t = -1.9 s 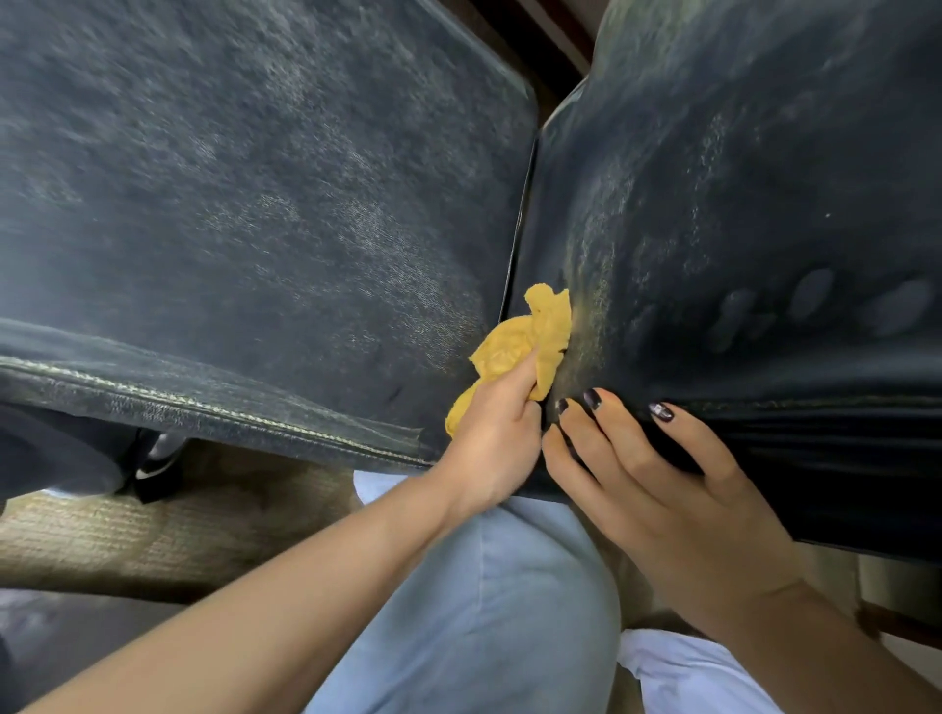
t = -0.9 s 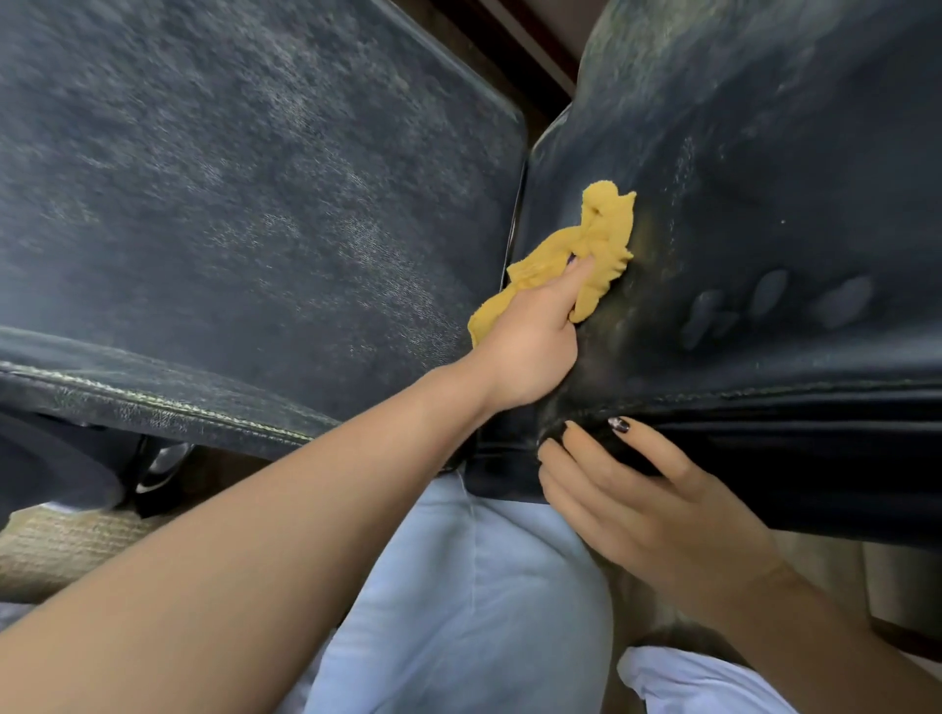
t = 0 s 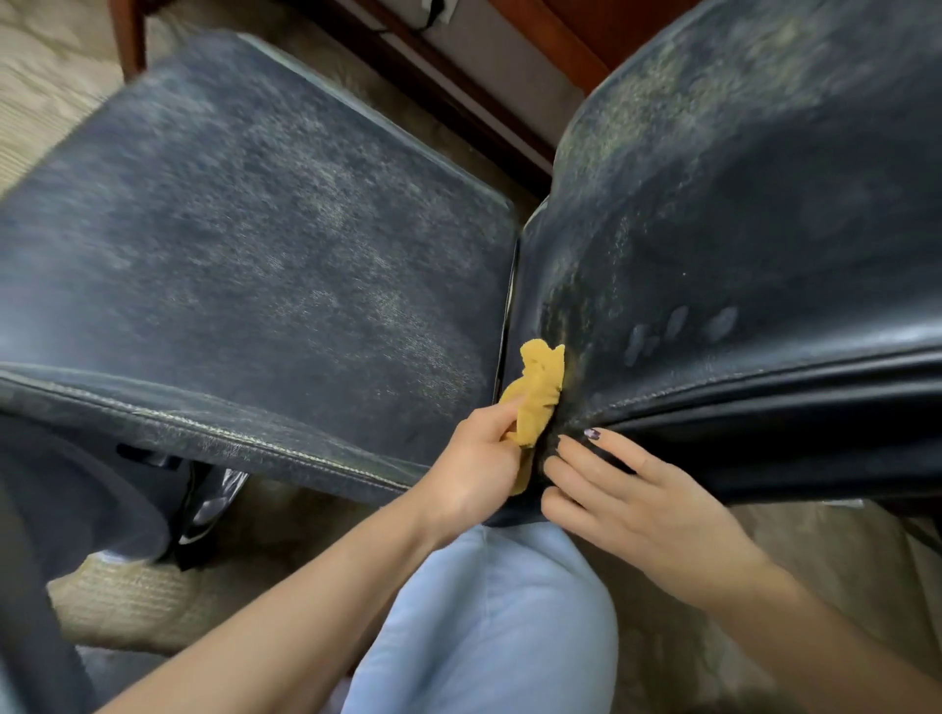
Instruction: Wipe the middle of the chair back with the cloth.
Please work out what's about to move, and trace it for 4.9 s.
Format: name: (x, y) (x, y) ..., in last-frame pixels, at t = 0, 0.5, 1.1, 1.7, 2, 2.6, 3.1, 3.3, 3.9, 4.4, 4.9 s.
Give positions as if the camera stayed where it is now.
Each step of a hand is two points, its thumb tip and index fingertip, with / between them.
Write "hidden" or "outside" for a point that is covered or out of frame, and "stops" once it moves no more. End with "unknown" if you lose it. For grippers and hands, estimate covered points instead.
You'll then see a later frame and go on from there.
yellow cloth: (534, 390) (592, 310) (560, 283) (545, 345) (600, 326) (667, 274) (593, 240) (577, 248) (608, 303) (582, 266) (541, 303)
worn black leather swivel chair: (500, 309) (508, 298) (512, 303) (509, 310) (512, 294) (516, 300) (520, 300) (522, 300) (518, 304) stops
left hand: (507, 446)/(555, 456) (661, 337)/(692, 316) (595, 277)/(592, 271) (555, 370)/(561, 405) (641, 364)/(608, 409) (705, 322)/(739, 334) (633, 250)/(608, 266) (598, 261)/(598, 303) (649, 334)/(681, 365) (623, 280)/(615, 263) (556, 318)/(581, 339)
right hand: (588, 471)/(570, 473) (613, 450)/(573, 427) (613, 444)/(583, 426) (612, 445)/(583, 428) (608, 446)/(580, 428) (617, 442)/(582, 427) (611, 446)/(585, 437) (612, 443)/(586, 434) (606, 446)/(579, 432) stops

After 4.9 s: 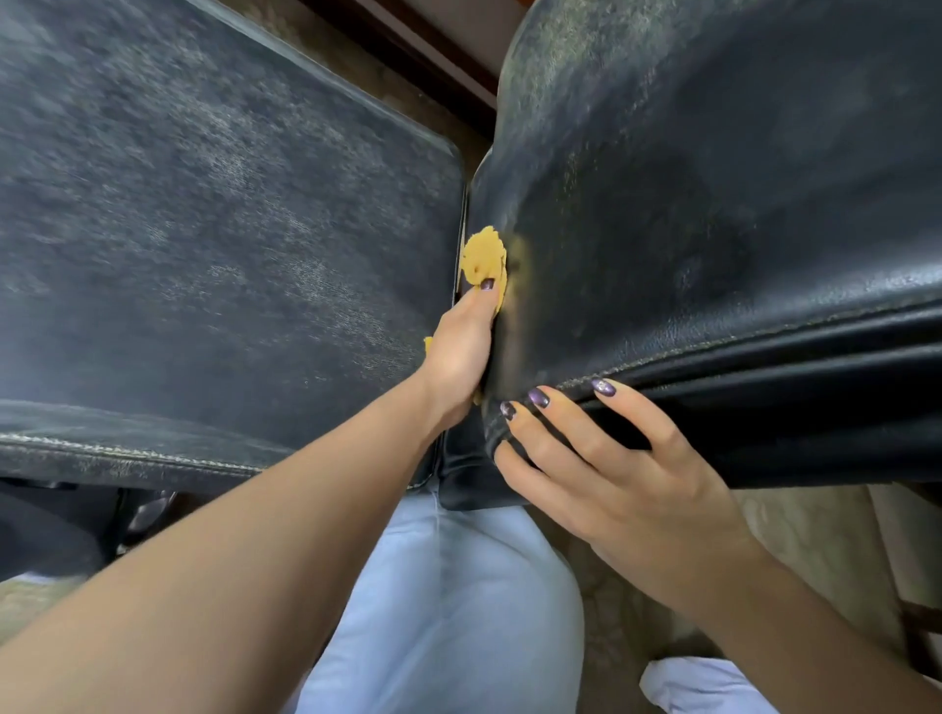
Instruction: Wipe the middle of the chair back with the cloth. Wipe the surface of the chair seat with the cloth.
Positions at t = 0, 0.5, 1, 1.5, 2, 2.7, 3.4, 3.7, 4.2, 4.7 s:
yellow cloth: (483, 265) (477, 381) (419, 509) (199, 661) outside outside outside outside outside outside
worn black leather swivel chair: (450, 272) (452, 277) (472, 282) (431, 709) stops
left hand: (501, 282)/(532, 304) (486, 381)/(531, 392) (414, 446)/(476, 448) (225, 659)/(314, 570) (157, 686)/(200, 606) (108, 533)/(102, 535) outside outside outside outside/(173, 674)
right hand: (561, 434)/(530, 409) (580, 432)/(543, 425) (566, 479)/(522, 457) (236, 671)/(261, 527) (343, 667)/(294, 645) (376, 700)/outside outside outside outside (213, 690)/(234, 699)

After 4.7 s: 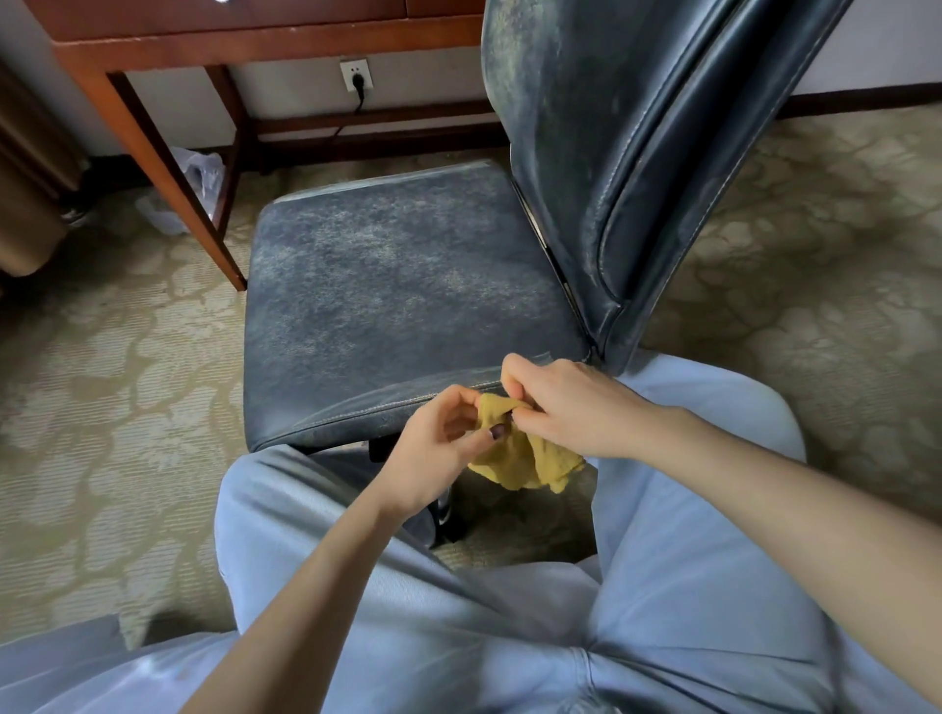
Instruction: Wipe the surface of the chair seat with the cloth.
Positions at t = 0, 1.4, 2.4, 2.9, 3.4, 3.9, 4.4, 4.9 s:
yellow cloth: (523, 449) (524, 331) (534, 331) (531, 329) (572, 310) (534, 348) (549, 338) (572, 298)
worn black leather swivel chair: (530, 250) (528, 216) (540, 208) (538, 207) (539, 211) (543, 213) (546, 211) (537, 211)
left hand: (495, 428)/(495, 413) (444, 399)/(444, 342) (469, 388)/(467, 342) (472, 393)/(466, 340) (465, 403)/(466, 341) stops
right hand: (513, 405)/(522, 399) (519, 377)/(502, 331) (553, 310)/(550, 299) (522, 366)/(515, 330) (572, 332)/(565, 302) (519, 389)/(516, 355) (558, 365)/(538, 336) (575, 311)/(572, 298)

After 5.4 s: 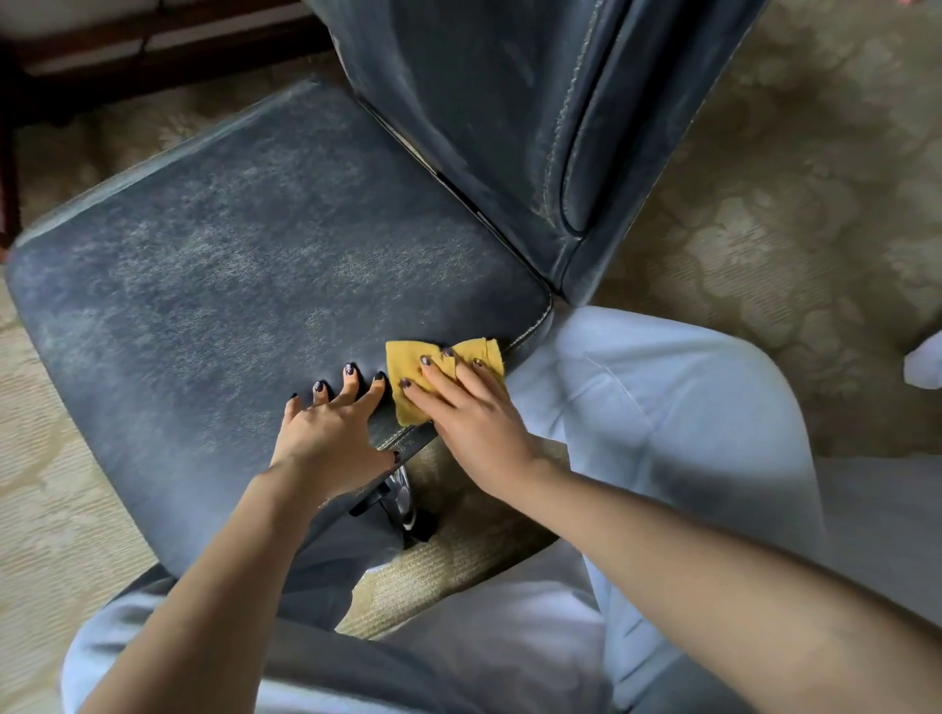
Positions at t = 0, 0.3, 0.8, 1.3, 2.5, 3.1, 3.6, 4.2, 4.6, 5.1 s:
yellow cloth: (434, 372) (490, 330) (522, 322) (462, 409) (486, 363) (580, 327) (498, 338) (498, 338) (519, 317) (424, 398)
right hand: (451, 421)/(413, 384) (508, 372)/(479, 340) (518, 345)/(522, 312) (478, 428)/(456, 419) (486, 408)/(480, 366) (577, 345)/(571, 321) (481, 394)/(469, 365) (530, 360)/(502, 353) (561, 338)/(526, 328) (435, 424)/(429, 431)

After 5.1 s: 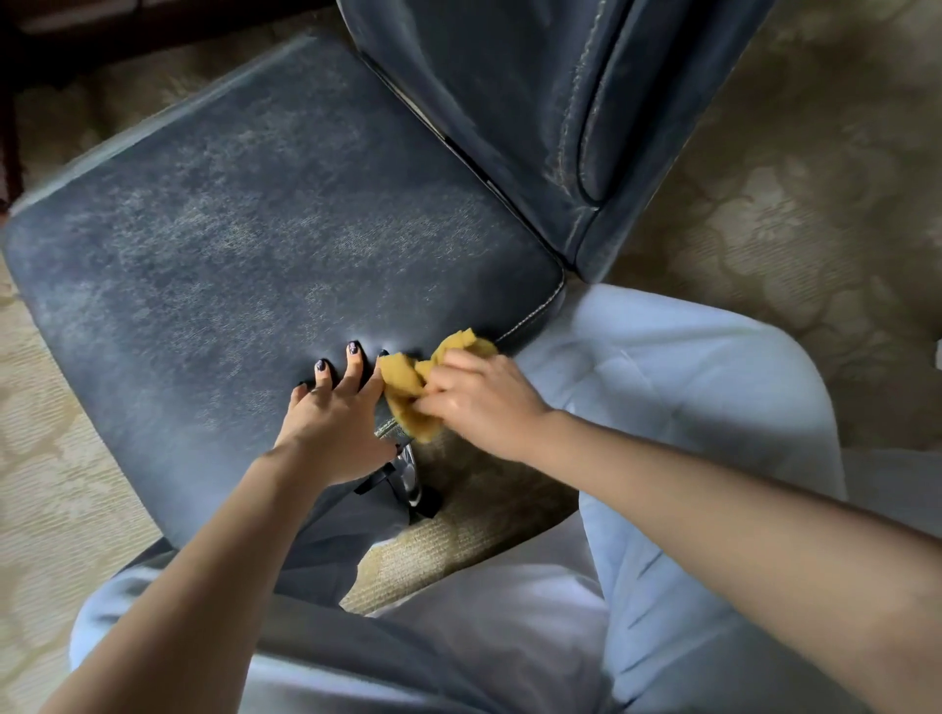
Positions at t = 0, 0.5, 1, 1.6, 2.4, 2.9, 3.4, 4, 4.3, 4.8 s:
yellow cloth: (427, 380) (466, 346) (535, 248) (464, 312) (453, 236) (501, 204) (440, 320) (445, 200) (484, 183) (432, 333)
worn black leather swivel chair: (449, 162) (454, 156) (443, 145) (432, 140) (415, 138) (400, 140) stops
left hand: (399, 439)/(387, 350) (398, 454)/(384, 347) (412, 442)/(397, 339) (435, 425)/(410, 331) (356, 411)/(365, 365) (357, 427)/(358, 356) (366, 421)/(361, 355) (343, 398)/(362, 352) stops
right hand: (438, 407)/(432, 413) (483, 358)/(475, 363) (551, 263)/(543, 251) (471, 362)/(451, 339) (464, 261)/(449, 238) (507, 233)/(505, 204) (456, 378)/(423, 335) (460, 220)/(421, 199) (505, 215)/(466, 184) (441, 372)/(407, 358)

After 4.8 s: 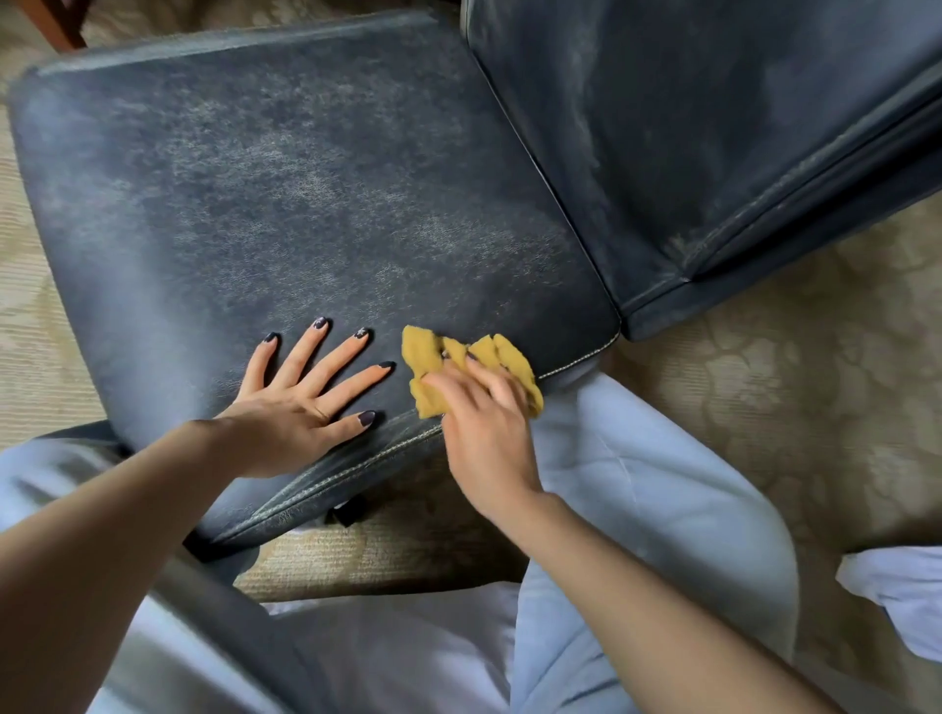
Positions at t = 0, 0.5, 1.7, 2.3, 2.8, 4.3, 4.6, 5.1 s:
yellow cloth: (464, 368) (491, 313) (439, 367) (566, 256) (498, 274) (545, 270) (493, 336) (514, 277)
right hand: (454, 410)/(429, 381) (491, 342)/(473, 324) (426, 406)/(406, 374) (570, 285)/(562, 261) (484, 298)/(471, 260) (559, 304)/(530, 276) (503, 375)/(471, 343) (537, 308)/(505, 283)

